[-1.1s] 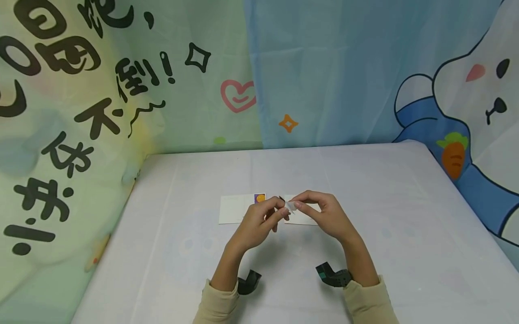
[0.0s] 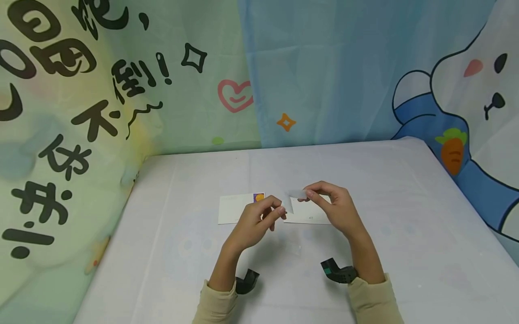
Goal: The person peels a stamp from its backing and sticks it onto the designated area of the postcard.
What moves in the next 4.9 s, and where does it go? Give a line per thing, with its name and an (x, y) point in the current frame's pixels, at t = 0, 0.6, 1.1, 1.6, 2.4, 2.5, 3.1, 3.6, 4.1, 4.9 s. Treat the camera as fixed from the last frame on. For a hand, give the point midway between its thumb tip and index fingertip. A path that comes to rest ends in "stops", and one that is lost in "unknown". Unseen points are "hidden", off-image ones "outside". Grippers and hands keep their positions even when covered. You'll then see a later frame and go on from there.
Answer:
translucent white stamp backing: (298, 194) (302, 192) (300, 197) (296, 232) (317, 249) stops
left hand: (294, 210) (293, 210) (289, 208) (286, 207) (285, 206) (285, 206) (287, 207) (289, 208) (290, 211) (286, 203)
right hand: (313, 192) (317, 189) (314, 192) (305, 225) (327, 240) (329, 239) (333, 231) (321, 201) (304, 200) (300, 207)

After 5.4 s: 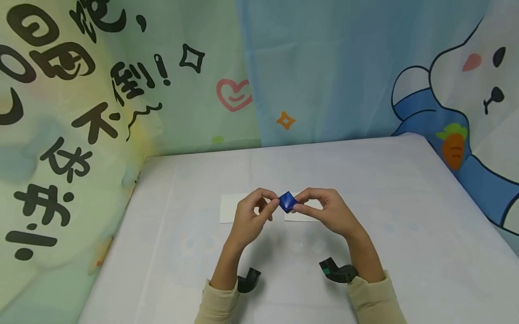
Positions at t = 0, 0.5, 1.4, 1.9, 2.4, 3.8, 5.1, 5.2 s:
blue stamp: (287, 202) (311, 199) (329, 196) (328, 201) stops
left hand: (288, 199) (315, 201) (334, 192) (332, 195) (332, 196) (331, 196) (313, 183) (309, 185)
right hand: (302, 205) (326, 198) (348, 202) stops

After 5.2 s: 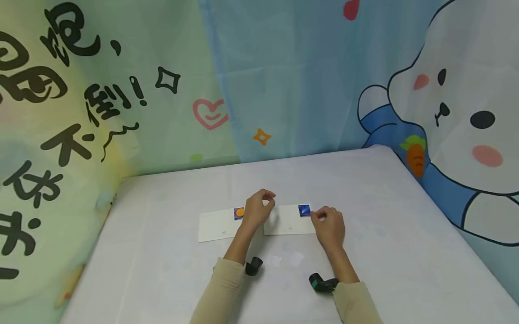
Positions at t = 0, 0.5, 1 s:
left hand: (286, 197) (283, 216) (285, 219)
right hand: (323, 212) (307, 212) (302, 212)

